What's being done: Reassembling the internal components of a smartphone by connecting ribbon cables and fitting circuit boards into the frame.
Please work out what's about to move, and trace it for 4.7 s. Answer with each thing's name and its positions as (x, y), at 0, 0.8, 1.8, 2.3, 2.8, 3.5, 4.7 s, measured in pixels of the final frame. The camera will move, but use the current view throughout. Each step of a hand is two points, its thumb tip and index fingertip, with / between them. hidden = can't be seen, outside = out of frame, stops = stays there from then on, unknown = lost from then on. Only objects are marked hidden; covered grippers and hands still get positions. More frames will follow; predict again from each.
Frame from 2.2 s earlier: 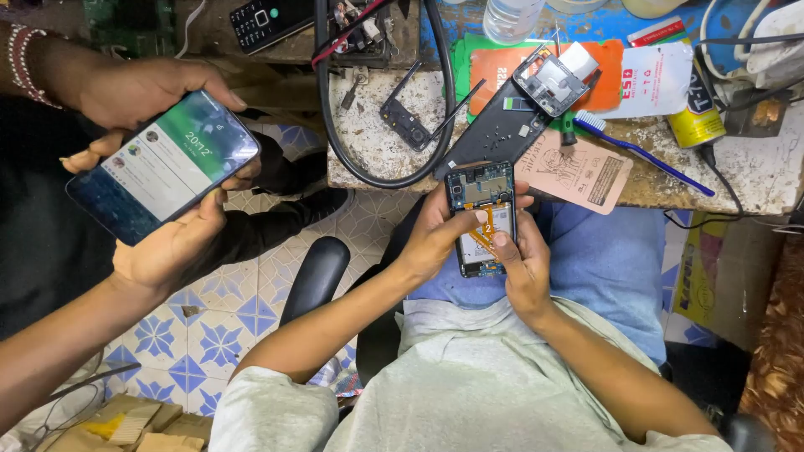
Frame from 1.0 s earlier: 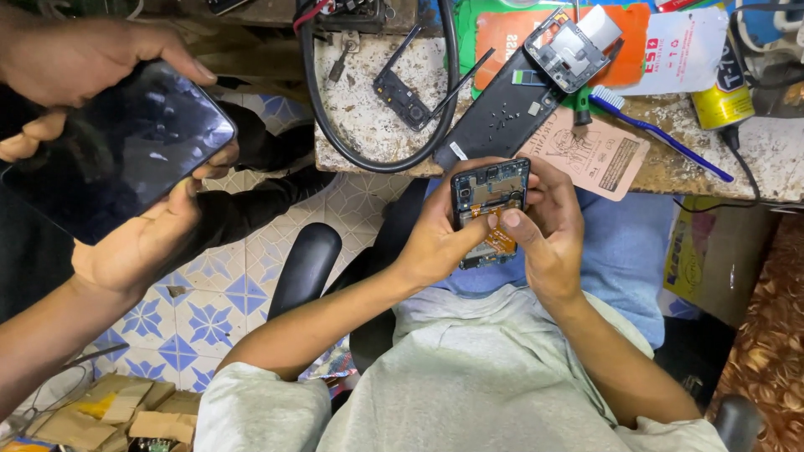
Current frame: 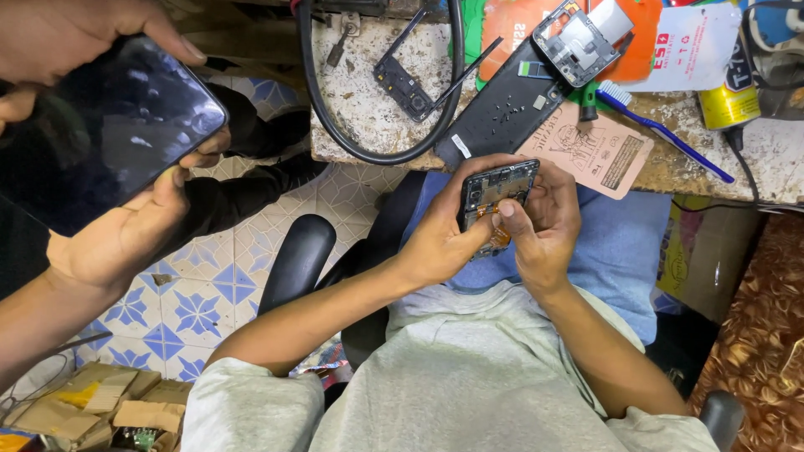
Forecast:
right hand: (505, 204)/(531, 164) (509, 203)/(536, 156) (514, 208)/(537, 167) (515, 211)/(538, 168) (513, 214)/(540, 171) (507, 203)/(537, 157) (503, 212)/(513, 205)

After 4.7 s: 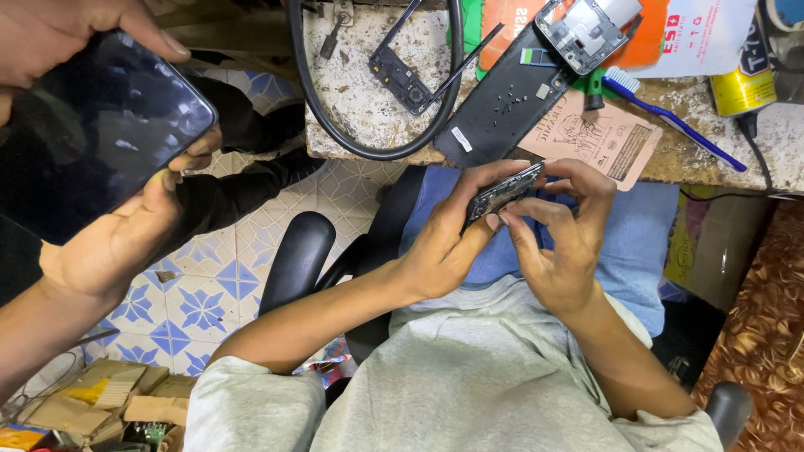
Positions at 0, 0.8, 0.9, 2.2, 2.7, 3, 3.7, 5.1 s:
opened smartphone with orange ribbon cables: (504, 196) (520, 244) (518, 245) (524, 248) (517, 231) (512, 231) (516, 231) (525, 251)
left hand: (495, 210)/(521, 159) (508, 259)/(536, 217) (508, 259)/(533, 216) (502, 265)/(536, 227) (506, 246)/(533, 198) (505, 242)/(518, 193) (500, 244)/(526, 195) (492, 265)/(534, 213)
right hand: (506, 208)/(515, 201) (530, 258)/(586, 227) (528, 253)/(571, 214) (523, 254)/(560, 195) (522, 239)/(556, 203) (522, 243)/(549, 201) (517, 242)/(550, 201) (526, 264)/(561, 222)

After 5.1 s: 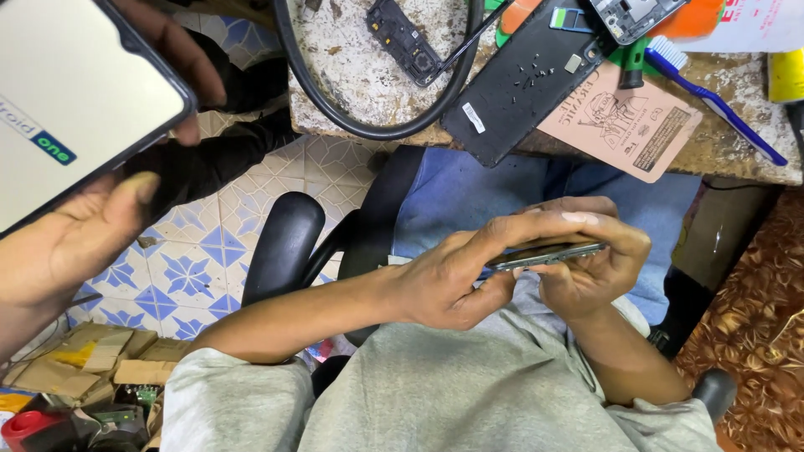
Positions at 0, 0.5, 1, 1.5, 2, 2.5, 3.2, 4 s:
opened smartphone with orange ribbon cables: (544, 257) (546, 265) (545, 247) (535, 233) (530, 234) (527, 223) (510, 229) (507, 221)
left hand: (504, 269)/(562, 219) (526, 273)/(569, 222) (509, 265)/(561, 211) (525, 250)/(558, 196) (526, 249)/(560, 199) (529, 247)/(561, 190) (512, 231)/(535, 190) (510, 216)/(525, 175)
right hand: (544, 271)/(587, 223) (532, 273)/(574, 231) (538, 259)/(581, 218) (536, 243)/(583, 205) (537, 236)/(578, 206) (547, 232)/(580, 185) (531, 234)/(569, 183) (522, 226)/(553, 171)

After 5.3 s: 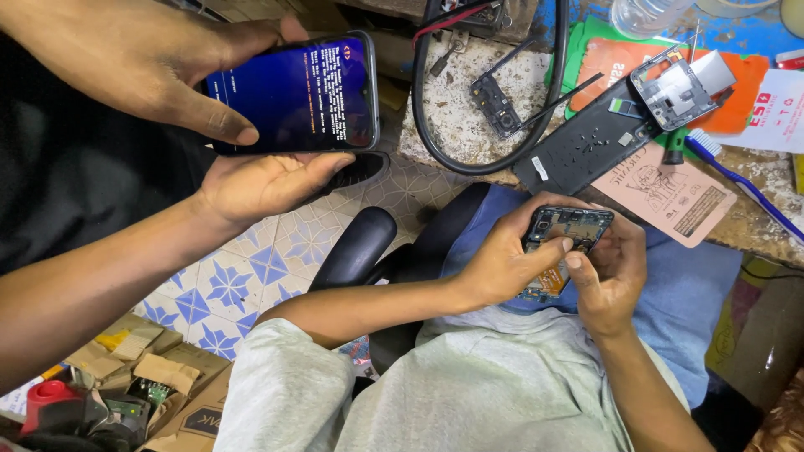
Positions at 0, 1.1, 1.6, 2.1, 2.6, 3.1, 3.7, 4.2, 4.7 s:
opened smartphone with orange ribbon cables: (560, 251) (562, 256) (564, 253) (562, 257) (560, 256) (561, 237) (538, 196) (538, 192) (534, 186)
left hand: (569, 237)/(587, 199) (565, 243)/(598, 204) (571, 239)/(604, 202) (566, 243)/(596, 206) (559, 243)/(592, 204) (555, 214)/(584, 173) (531, 176)/(550, 138) (551, 192)/(575, 162) (545, 188)/(575, 164)
right hand: (575, 254)/(602, 211) (599, 246)/(614, 200) (592, 245)/(602, 214) (589, 242)/(599, 220) (588, 234)/(591, 211) (603, 245)/(605, 198) (575, 245)/(566, 210) (571, 250)/(564, 206) (560, 255)/(563, 208)

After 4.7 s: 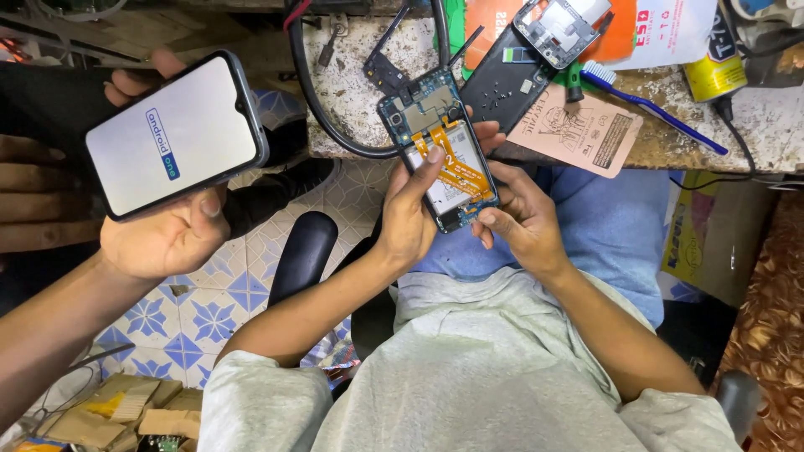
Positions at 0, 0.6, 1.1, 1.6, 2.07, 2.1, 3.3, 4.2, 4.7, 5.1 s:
opened smartphone with orange ribbon cables: (438, 151) (393, 133) (380, 131) (389, 134) (398, 139) (400, 139) (510, 278) (507, 271) stops
black and silver motherboard cover: (555, 30) (555, 30) (556, 22) (555, 19) (589, 7) (590, 7) (544, 113) (537, 170) (529, 173) (520, 156)
left hand: (439, 150)/(469, 118) (378, 121)/(414, 94) (361, 120)/(396, 95) (374, 123)/(409, 98) (383, 127)/(425, 115) (384, 127)/(428, 116) (539, 245)/(528, 239) (479, 170)/(467, 123) (490, 187)/(488, 159) (484, 166)/(481, 149)
right hand: (483, 212)/(480, 165) (518, 167)/(522, 151) (533, 56)/(586, 3) (540, 56)/(577, 19) (580, 48)/(610, 14) (581, 48)/(610, 13) (549, 164)/(574, 117) (589, 189)/(550, 151) (576, 182)/(538, 151) (551, 155)/(533, 142)

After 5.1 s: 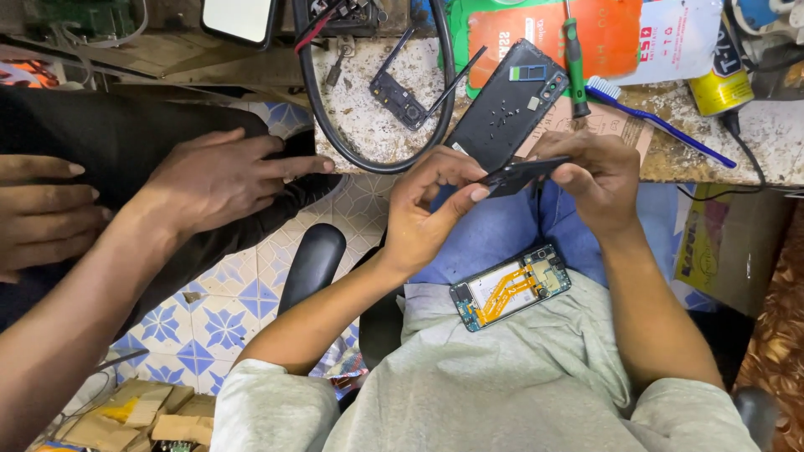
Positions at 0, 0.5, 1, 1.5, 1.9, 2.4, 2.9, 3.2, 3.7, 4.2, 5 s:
black and silver motherboard cover: (523, 176) (524, 187) (519, 202) (617, 105) (620, 80) (642, 74) (664, 81) (677, 81) (587, 136) (587, 119) (587, 115)
black speaker frame with two prongs: (398, 99) (398, 99) (398, 99) (398, 99) (408, 106) (405, 108) (404, 105) (404, 105) (402, 101) (399, 106) (381, 76)
left hand: (487, 186)/(483, 170) (483, 187)/(486, 169) (477, 191)/(482, 174) (411, 140)/(414, 122) (430, 126)/(418, 103) (427, 127)/(419, 111) (426, 127)/(423, 112) (425, 126)/(424, 111) (361, 122)/(371, 91) (429, 126)/(424, 108) (393, 105)/(402, 95)
right hand: (554, 174)/(536, 160) (541, 185)/(529, 174) (551, 189)/(533, 200) (644, 92)/(631, 105) (669, 101)/(626, 75) (663, 81)/(657, 71) (668, 100)/(695, 83) (671, 99)/(706, 86) (599, 137)/(607, 131) (599, 126)/(605, 116) (601, 124)/(606, 114)

